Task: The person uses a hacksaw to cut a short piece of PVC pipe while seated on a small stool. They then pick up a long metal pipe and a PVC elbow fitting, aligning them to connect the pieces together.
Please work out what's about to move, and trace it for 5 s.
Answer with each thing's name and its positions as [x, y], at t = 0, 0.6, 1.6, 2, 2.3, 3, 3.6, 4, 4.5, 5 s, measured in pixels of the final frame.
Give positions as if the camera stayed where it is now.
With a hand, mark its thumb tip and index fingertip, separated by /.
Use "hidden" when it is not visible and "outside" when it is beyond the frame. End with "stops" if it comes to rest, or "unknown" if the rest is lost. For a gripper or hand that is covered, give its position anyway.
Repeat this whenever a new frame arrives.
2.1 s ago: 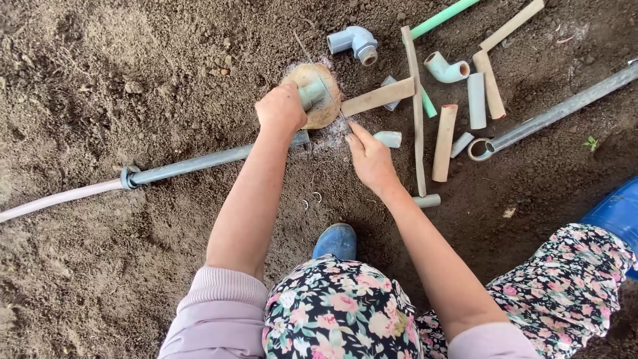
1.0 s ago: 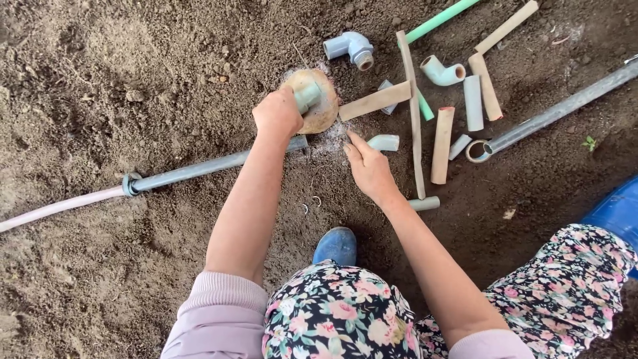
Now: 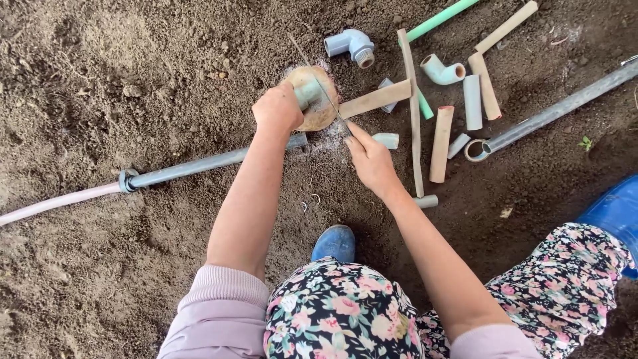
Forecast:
thin hand saw with dark handle: [331, 104] [368, 120] [352, 136] [352, 136] [333, 105] [342, 122] [328, 101] [339, 116] [338, 116] [310, 68]
right hand: [350, 139]/[349, 123] [376, 166]/[378, 150] [366, 161]/[362, 149] [367, 161]/[362, 149] [349, 138]/[345, 122] [355, 155]/[353, 140] [342, 136]/[342, 121] [353, 153]/[354, 137] [349, 148]/[349, 133] [329, 106]/[325, 79]

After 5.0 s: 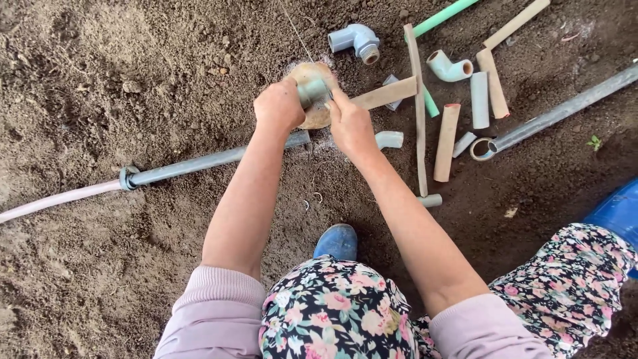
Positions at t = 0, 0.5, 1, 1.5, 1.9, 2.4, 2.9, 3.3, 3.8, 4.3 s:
thin hand saw with dark handle: [315, 66] [347, 119] [325, 84] [341, 110] [317, 73] [339, 110] [326, 91] [343, 115] [330, 96] [367, 151]
right hand: [334, 104]/[330, 77] [357, 155]/[357, 138] [332, 120]/[330, 101] [352, 142]/[353, 125] [331, 109]/[331, 88] [349, 146]/[349, 128] [337, 126]/[335, 108] [353, 151]/[355, 134] [343, 130]/[341, 114] [378, 189]/[379, 172]

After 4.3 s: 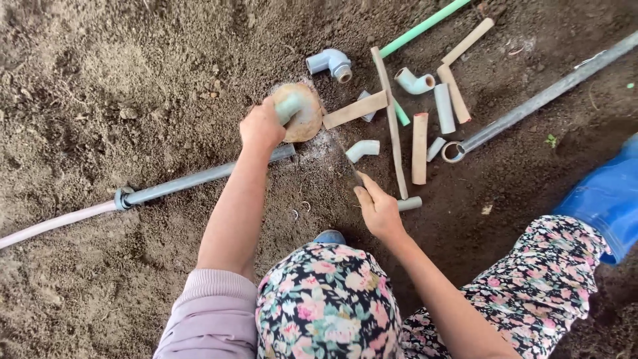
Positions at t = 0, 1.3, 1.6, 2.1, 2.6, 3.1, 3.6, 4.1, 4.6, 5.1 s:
thin hand saw with dark handle: [345, 156] [378, 176] [352, 153] [328, 136] [327, 144] [339, 141] [329, 142] [322, 139] [319, 140] [325, 145]
short pale green PVC pipe piece: [281, 112] [218, 61] [280, 113] [277, 117] stops
left hand: [276, 129]/[272, 113] [191, 97]/[253, 50] [277, 127]/[276, 108] [283, 112]/[281, 109] [284, 107]/[282, 108] [282, 112]/[282, 111] [280, 111]/[281, 109] [278, 105]/[279, 108] [281, 114]/[283, 112] [277, 108]/[276, 109]
right hand: [358, 189]/[358, 175] [380, 211]/[384, 180] [360, 187]/[361, 171] [342, 171]/[344, 160] [342, 174]/[341, 163] [353, 176]/[353, 164] [348, 172]/[349, 161] [334, 170]/[339, 157] [330, 170]/[335, 156] [343, 173]/[342, 164]

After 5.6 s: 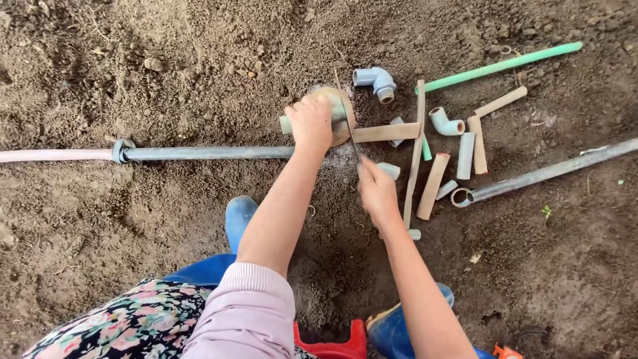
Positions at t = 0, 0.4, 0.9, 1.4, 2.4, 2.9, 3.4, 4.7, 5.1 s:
thin hand saw with dark handle: [352, 136] [346, 111] [355, 154] [361, 153] [346, 110] [346, 116] [360, 119] [361, 160] [358, 156]
right hand: [364, 165]/[362, 157] [356, 140]/[354, 129] [367, 190]/[364, 179] [376, 182]/[373, 173] [352, 140]/[351, 130] [349, 143]/[349, 135] [369, 163]/[369, 151] [374, 192]/[371, 184] [371, 189]/[367, 181]

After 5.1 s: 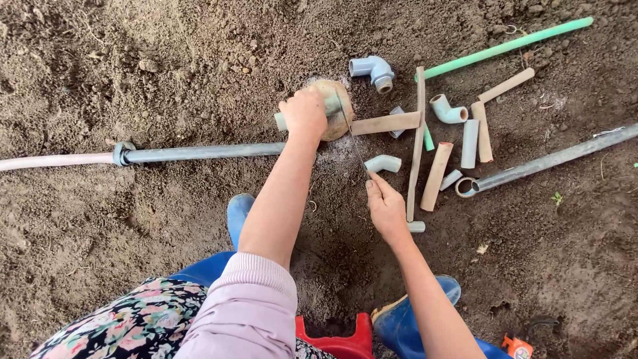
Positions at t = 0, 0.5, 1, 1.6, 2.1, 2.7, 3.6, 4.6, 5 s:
thin hand saw with dark handle: [357, 150] [340, 101] [355, 155] [342, 112] [339, 106] [338, 100] [337, 95] [335, 94] [338, 99]
right hand: [371, 184]/[367, 175] [352, 130]/[349, 121] [368, 188]/[364, 182] [349, 137]/[351, 132] [347, 137]/[347, 128] [347, 126]/[350, 119] [344, 122]/[348, 114] [346, 119]/[347, 110] [345, 131]/[345, 118]

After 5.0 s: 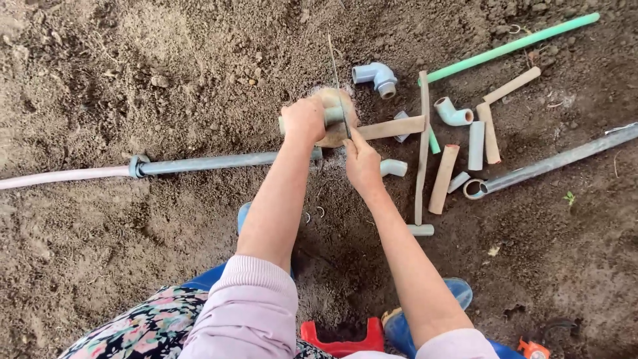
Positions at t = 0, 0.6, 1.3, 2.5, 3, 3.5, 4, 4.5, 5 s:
thin hand saw with dark handle: [342, 106] [349, 121] [361, 153] [361, 156] [358, 148] [348, 119] [361, 158] stops
right hand: [350, 137]/[350, 123] [355, 156]/[355, 142] [374, 181]/[371, 172] [376, 190]/[373, 180] [370, 181]/[367, 171] [357, 147]/[356, 136] [372, 191]/[371, 179] stops

